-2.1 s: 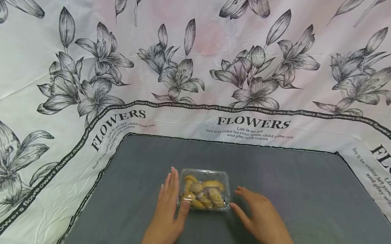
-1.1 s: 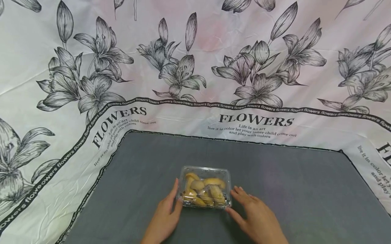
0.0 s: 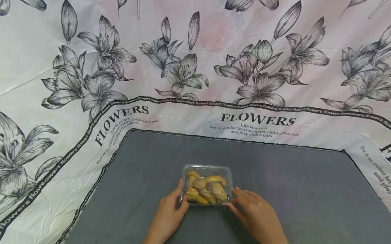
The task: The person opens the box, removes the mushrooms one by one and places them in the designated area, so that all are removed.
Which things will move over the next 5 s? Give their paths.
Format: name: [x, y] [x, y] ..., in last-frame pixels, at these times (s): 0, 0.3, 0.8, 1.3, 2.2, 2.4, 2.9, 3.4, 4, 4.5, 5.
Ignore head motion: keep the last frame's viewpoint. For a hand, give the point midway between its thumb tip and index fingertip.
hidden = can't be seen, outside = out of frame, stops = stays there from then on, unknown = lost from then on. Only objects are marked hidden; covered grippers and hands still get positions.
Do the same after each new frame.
clear plastic clamshell box: [206, 186] [206, 186] [205, 185] [206, 186] [207, 180] stops
right hand: [231, 203] [231, 202] [231, 196] [234, 183] [236, 156] [236, 153] [234, 152] [234, 154] [233, 156] [233, 158] [232, 159]

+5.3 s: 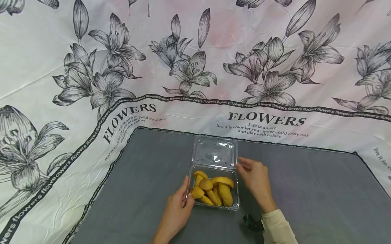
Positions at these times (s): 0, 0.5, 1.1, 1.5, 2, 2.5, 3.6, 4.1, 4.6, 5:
yellow mushroom: [224, 190] [224, 190] [224, 190] [224, 190] [223, 190] [231, 184] [252, 174] [249, 176] [250, 178] [252, 180]
right hand: [240, 160] [238, 162] [239, 162] [231, 176] [227, 182] [234, 173] [258, 165] [254, 167] [256, 169] [257, 170]

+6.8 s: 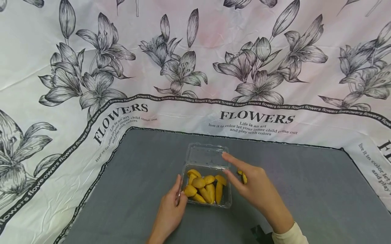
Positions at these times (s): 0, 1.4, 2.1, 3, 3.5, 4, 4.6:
yellow mushroom: [202, 190] [202, 189] [205, 189] [220, 173] [241, 168] [256, 167] [263, 173]
right hand: [226, 164] [203, 181] [208, 179] [227, 164] [248, 160] [264, 159] [271, 164]

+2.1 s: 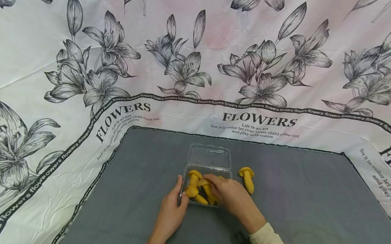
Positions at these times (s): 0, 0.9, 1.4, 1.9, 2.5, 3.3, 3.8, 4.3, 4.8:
yellow mushroom: [207, 190] [223, 174] [244, 170] [259, 169] [266, 175] [265, 180] [263, 180] [264, 180] [266, 178]
right hand: [210, 180] [229, 166] [251, 161] [267, 162] [274, 167] [273, 172] [271, 172] [272, 173] [277, 173]

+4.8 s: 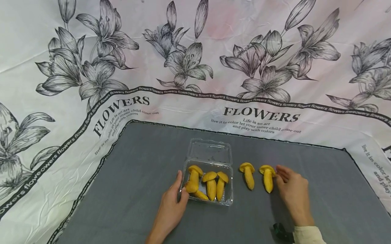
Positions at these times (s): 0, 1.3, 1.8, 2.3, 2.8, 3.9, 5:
yellow mushroom: [196, 191] [196, 191] [196, 191] [196, 191] [194, 190] [205, 186] [225, 170]
right hand: [278, 169] [245, 159] [222, 167] [198, 185] [194, 189] [209, 178] [231, 162]

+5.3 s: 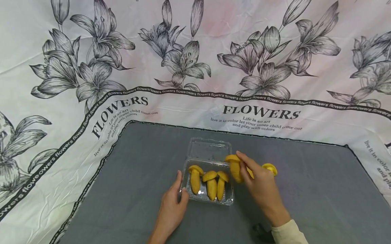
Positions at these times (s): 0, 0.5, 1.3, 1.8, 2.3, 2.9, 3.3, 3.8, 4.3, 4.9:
yellow mushroom: [235, 167] [254, 167] [282, 173] [291, 177] [292, 180] [289, 181] [288, 180] [289, 180] [292, 182] [292, 182]
right hand: [242, 159] [262, 159] [291, 164] [299, 168] [300, 170] [298, 171] [296, 170] [297, 172] [303, 172] [290, 155]

